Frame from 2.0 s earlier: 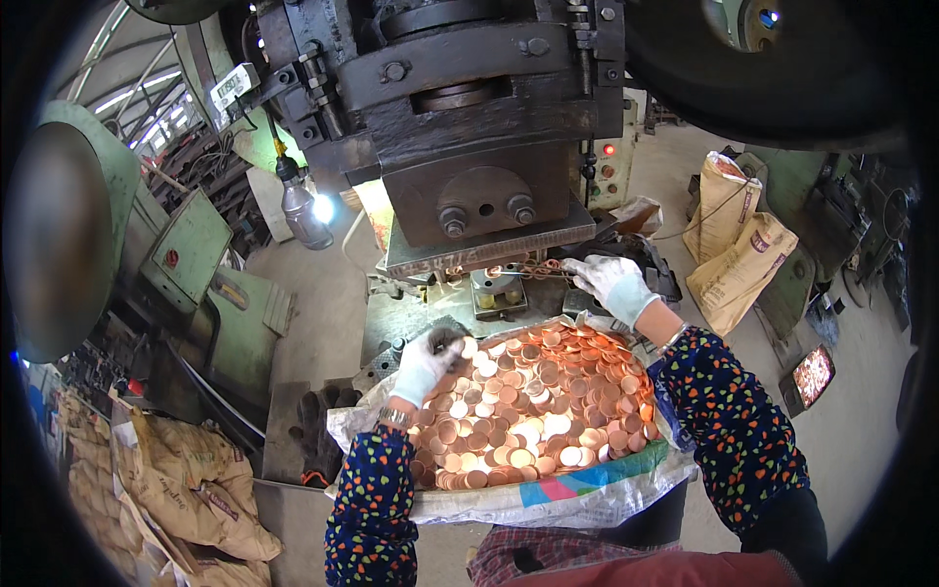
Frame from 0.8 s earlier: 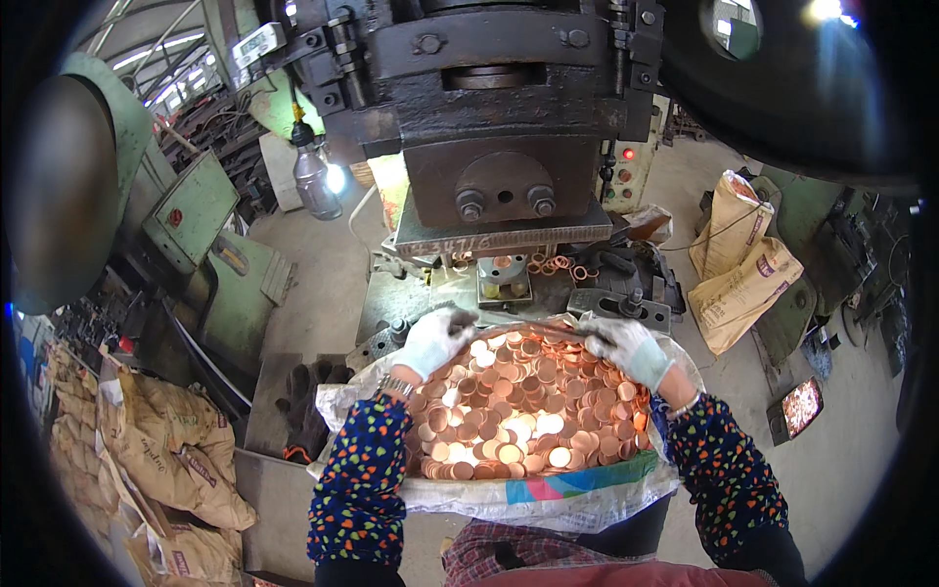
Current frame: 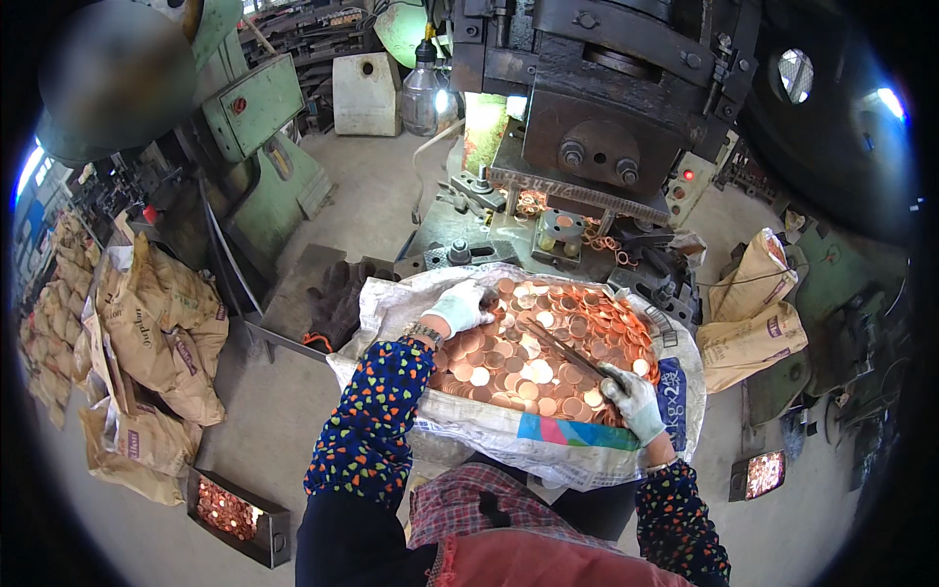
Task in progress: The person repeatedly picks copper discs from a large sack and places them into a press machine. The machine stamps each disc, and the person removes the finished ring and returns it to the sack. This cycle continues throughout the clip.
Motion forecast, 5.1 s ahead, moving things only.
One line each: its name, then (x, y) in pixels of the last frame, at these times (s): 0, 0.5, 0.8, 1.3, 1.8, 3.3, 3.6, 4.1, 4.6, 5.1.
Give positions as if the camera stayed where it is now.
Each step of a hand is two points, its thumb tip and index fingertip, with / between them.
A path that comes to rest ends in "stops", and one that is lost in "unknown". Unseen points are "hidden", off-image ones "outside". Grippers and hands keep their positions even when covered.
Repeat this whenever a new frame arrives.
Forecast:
long metal tongs: (569, 354) (572, 354) (591, 337) (609, 242) (623, 253) (568, 357) (567, 354) (567, 355) (574, 343) (617, 286)
copper disc: hidden hidden hidden (506, 271) (560, 224) stops
left hand: (487, 317)/(488, 298) (495, 323)/(492, 301) (502, 313)/(498, 303) (505, 275)/(502, 266) (557, 225)/(532, 219) (461, 311)/(467, 292) (459, 317)/(464, 300) (471, 317)/(464, 304) (465, 300)/(462, 290) (483, 279)/(485, 272)
right hand: (607, 385)/(605, 369) (606, 384)/(605, 367) (630, 364)/(625, 350) (645, 269)/(643, 252) (646, 274)/(646, 257) (608, 389)/(604, 372) (607, 388)/(604, 372) (607, 389)/(603, 371) (612, 385)/(606, 369) (651, 320)/(649, 304)

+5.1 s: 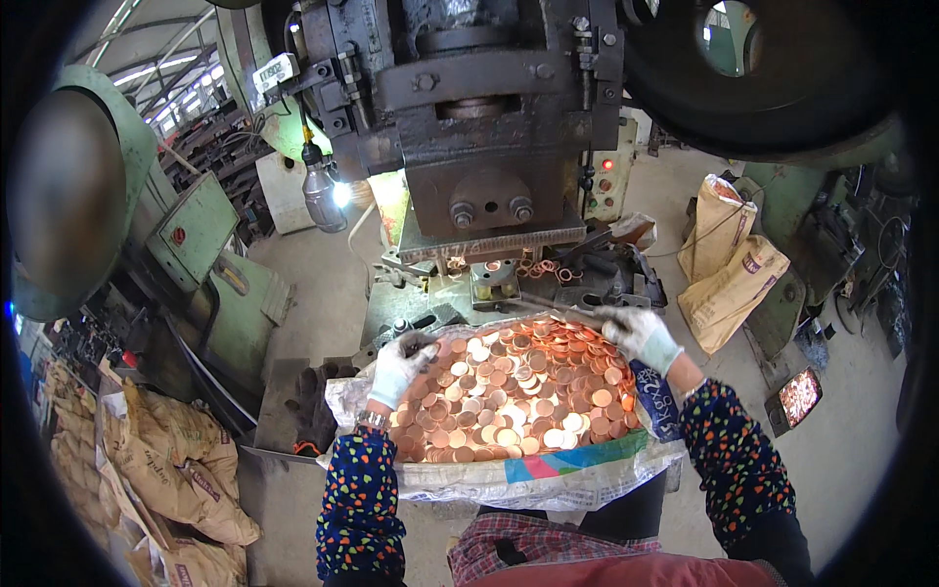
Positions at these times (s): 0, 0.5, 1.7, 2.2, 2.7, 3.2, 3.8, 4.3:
long metal tongs: (560, 310) (542, 260) (536, 277) (533, 277) (537, 278) (532, 280) (518, 355) (529, 357)
copper disc: hidden (471, 284) (492, 265) stops
left hand: (433, 347)/(434, 340) (465, 285)/(462, 282) (472, 327)/(473, 315) (463, 385)/(464, 365) (454, 381)/(452, 364) (459, 382)/(446, 365) (462, 355)/(460, 326) (464, 346)/(459, 309)
right hand: (605, 329)/(600, 314) (571, 270)/(567, 255) (568, 291)/(567, 279) (565, 305)/(560, 288) (568, 302)/(565, 287) (562, 302)/(562, 290) (550, 375)/(545, 363) (549, 371)/(544, 359)

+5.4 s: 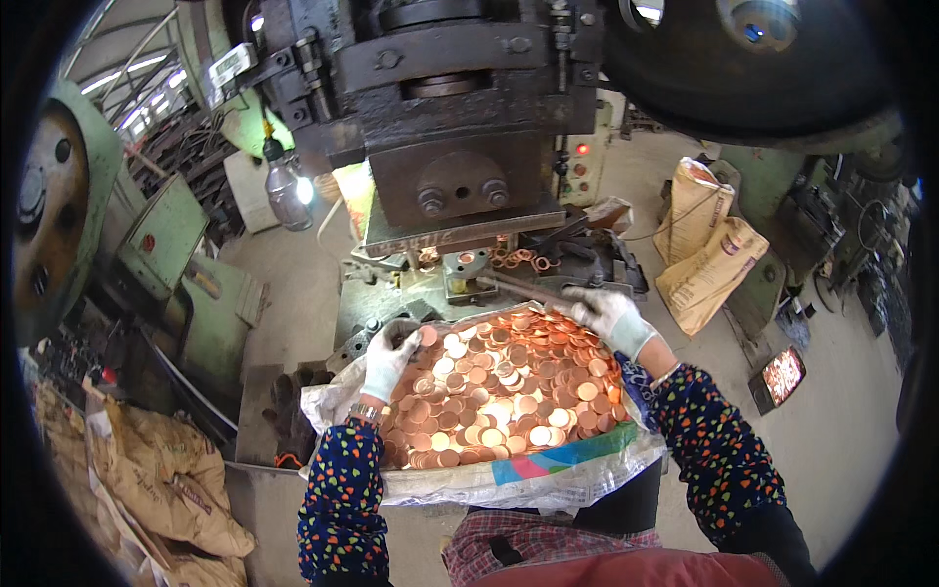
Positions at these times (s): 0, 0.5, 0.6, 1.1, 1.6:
long metal tongs: (528, 291) (518, 258) (537, 250) (531, 270) (505, 305)
copper disc: (427, 336) (448, 277) (454, 271) (468, 264) (467, 263)
left hand: (419, 332)/(416, 328) (441, 276)/(437, 275) (446, 268)/(440, 267) (465, 262)/(451, 262) (453, 320)/(449, 309)
right hand: (576, 310)/(569, 296) (553, 264)/(546, 248) (560, 261)/(553, 244) (567, 281)/(560, 265) (556, 321)/(548, 302)

